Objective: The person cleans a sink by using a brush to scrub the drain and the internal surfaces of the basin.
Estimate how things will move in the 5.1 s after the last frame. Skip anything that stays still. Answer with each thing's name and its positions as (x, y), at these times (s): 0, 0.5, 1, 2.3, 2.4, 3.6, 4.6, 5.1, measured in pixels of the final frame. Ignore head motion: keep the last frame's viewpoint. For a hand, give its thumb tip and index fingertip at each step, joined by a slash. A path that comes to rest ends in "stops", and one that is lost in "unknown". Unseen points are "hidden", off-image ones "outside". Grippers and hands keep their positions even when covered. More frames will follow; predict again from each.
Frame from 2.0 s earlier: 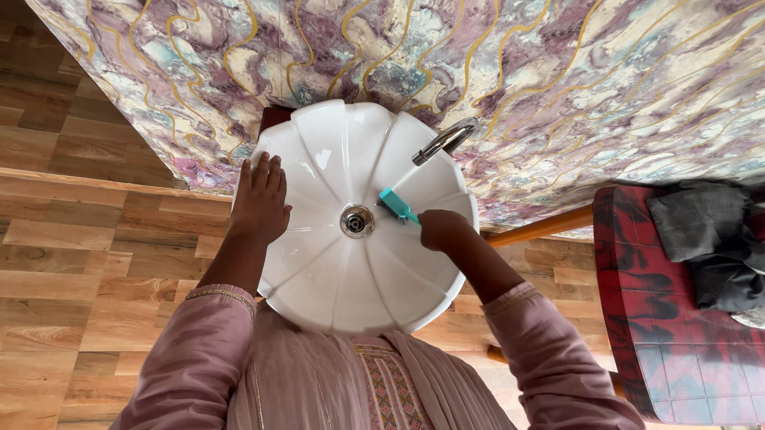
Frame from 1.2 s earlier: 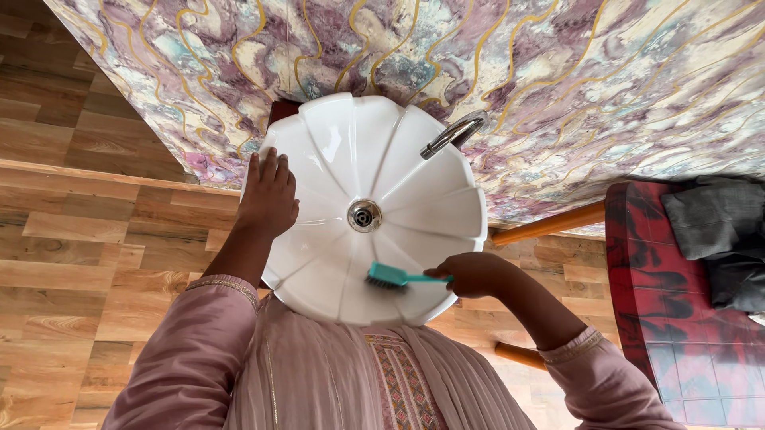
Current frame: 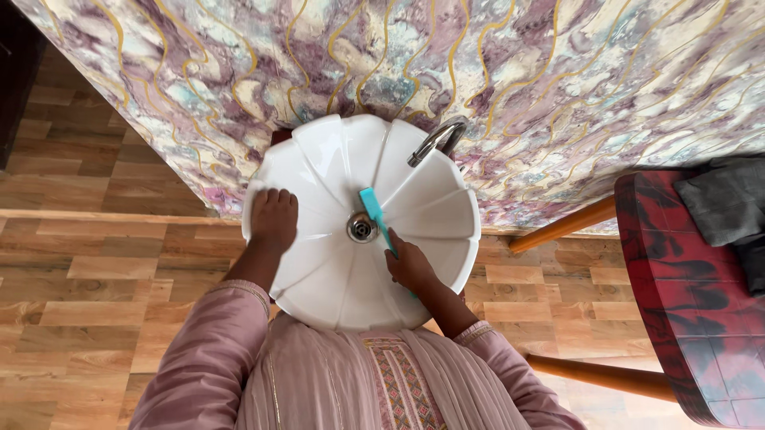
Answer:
teal scrub brush: (386, 234) (384, 229) (400, 222) (371, 228) (373, 226) (396, 260) (405, 259) (409, 282)
left hand: (294, 213)/(289, 202) (354, 201)/(351, 178) (342, 220)/(343, 189) (329, 222)/(343, 205) (329, 221)/(343, 202) (361, 254)/(374, 234) (359, 258)/(373, 241) (372, 296)/(367, 275)
right hand: (386, 253)/(390, 228) (382, 261)/(381, 234) (398, 249)/(408, 226) (374, 263)/(374, 234) (377, 257)/(378, 227) (382, 256)/(379, 244) (390, 259)/(386, 252) (397, 291)/(384, 283)

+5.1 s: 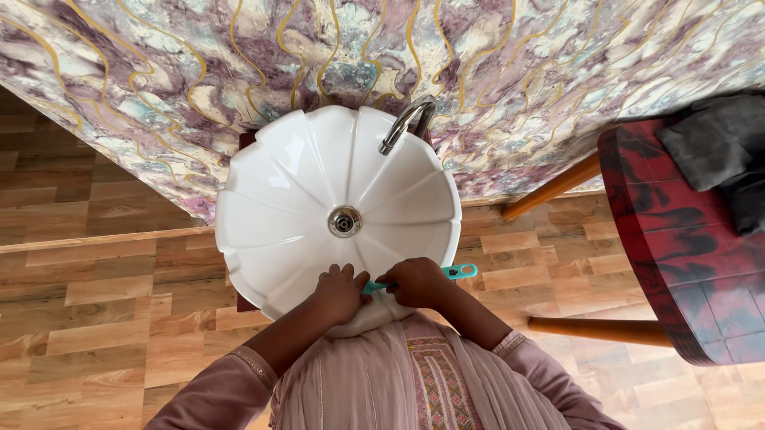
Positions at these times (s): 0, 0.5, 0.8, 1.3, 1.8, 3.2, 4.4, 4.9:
teal scrub brush: (406, 281) (428, 241) (405, 243) (418, 229) (408, 239) (406, 222) (366, 269) (380, 267)
left hand: (371, 300)/(363, 279) (404, 236)/(414, 217) (364, 231)/(380, 205) (372, 233)/(367, 202) (352, 217)/(342, 189) (335, 208)/(328, 189) (372, 252)/(379, 231) (390, 258)/(399, 233)
right hand: (395, 293)/(381, 286) (432, 266)/(432, 243) (414, 267)/(413, 241) (432, 248)/(438, 226) (410, 261)/(416, 260) (408, 242)/(407, 228) (406, 227)/(403, 230) (410, 225)/(406, 226)

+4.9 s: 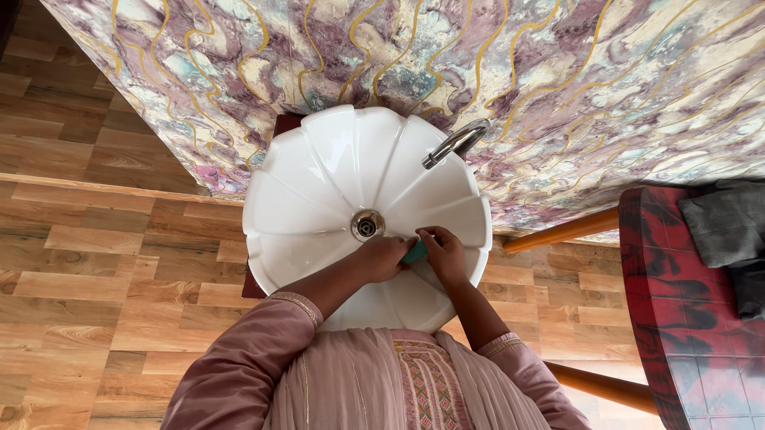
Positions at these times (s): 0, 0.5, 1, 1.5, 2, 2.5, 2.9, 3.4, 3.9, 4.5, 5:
teal scrub brush: (382, 268) (322, 224) (299, 211) (314, 216) (362, 243) (345, 239) (337, 237) (343, 242) stops
left hand: (395, 261)/(408, 238) (357, 228)/(365, 201) (333, 202)/(334, 177) (345, 203)/(348, 177) (392, 254)/(402, 223) (374, 240)/(382, 216) (378, 223)/(380, 225) (377, 222)/(381, 230) (382, 232)/(377, 244) stops
right hand: (423, 233)/(418, 233) (426, 231)/(420, 232) (425, 230)/(419, 231) (428, 229)/(422, 229) (427, 229)/(419, 229) (424, 229)/(417, 229) (425, 230)/(418, 230) (418, 236)/(413, 234) (416, 255)/(408, 233) (407, 260)/(414, 237) (402, 251)/(403, 236)

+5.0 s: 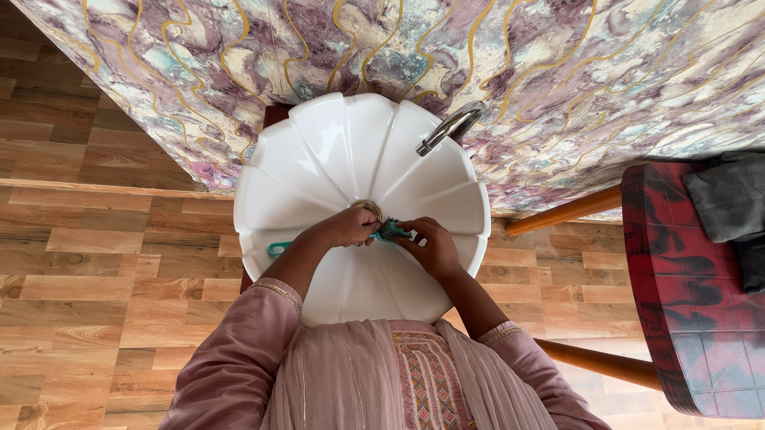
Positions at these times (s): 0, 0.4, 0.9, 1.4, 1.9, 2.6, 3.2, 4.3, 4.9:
teal scrub brush: (343, 240) (310, 201) (304, 203) (296, 207) (302, 210) (367, 238) (372, 206) (401, 208) (368, 160)
left hand: (380, 228)/(373, 239) (350, 189)/(349, 173) (339, 192)/(332, 179) (334, 196)/(328, 172) (340, 199)/(332, 175) (375, 238)/(381, 229) (376, 210)/(389, 186) (401, 214)/(411, 185) (371, 163)/(373, 121)
right hand: (400, 242)/(400, 226) (416, 225)/(416, 218) (484, 198)/(485, 193) (453, 183)/(461, 156) (454, 190)/(445, 184) (402, 236)/(395, 228) (418, 213)/(413, 206) stops

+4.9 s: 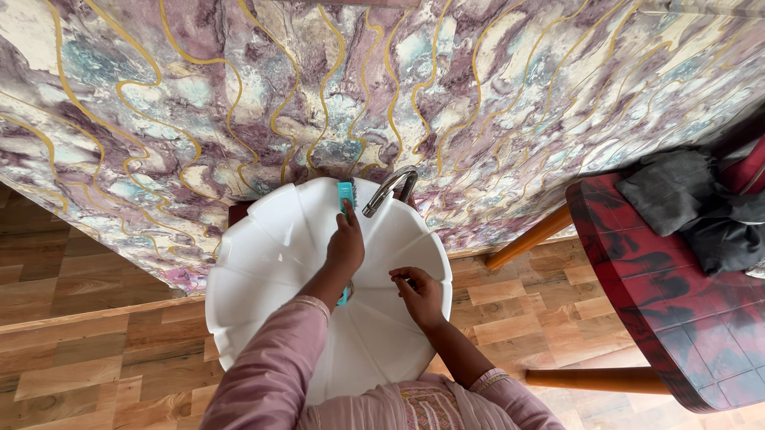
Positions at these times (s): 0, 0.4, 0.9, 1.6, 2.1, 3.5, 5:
teal scrub brush: (345, 239) (350, 313) (399, 291) (381, 285) (274, 300) (312, 286) (402, 273)
left hand: (350, 240)/(342, 203) (347, 316)/(372, 291) (404, 293)/(413, 268) (383, 287)/(395, 248) (284, 304)/(304, 273) (325, 285)/(339, 257) (333, 287)/(319, 258)
right hand: (400, 279)/(394, 274) (403, 280)/(397, 274) (412, 277)/(408, 272) (429, 268)/(424, 264) (420, 274)/(414, 270) (426, 289)/(420, 284) (410, 283)/(397, 268)

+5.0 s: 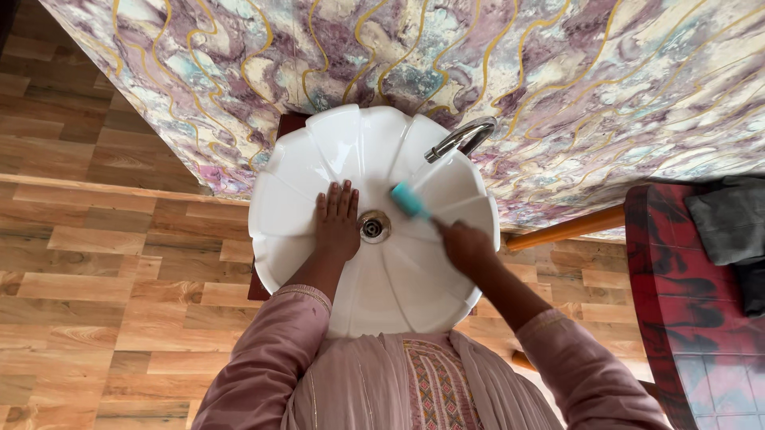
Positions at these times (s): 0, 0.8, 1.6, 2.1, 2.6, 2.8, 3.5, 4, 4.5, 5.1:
teal scrub brush: (438, 223) (446, 199) (411, 213) (455, 195) (463, 212) (400, 249) (455, 229) (401, 242) (395, 186) (410, 204)
right hand: (443, 235)/(433, 217) (449, 231)/(432, 209) (432, 217)/(414, 198) (451, 216)/(439, 198) (458, 232)/(452, 216) (419, 256)/(414, 243) (453, 241)/(448, 225) (407, 256)/(400, 246) (401, 209)/(395, 183) (415, 221)/(409, 201)

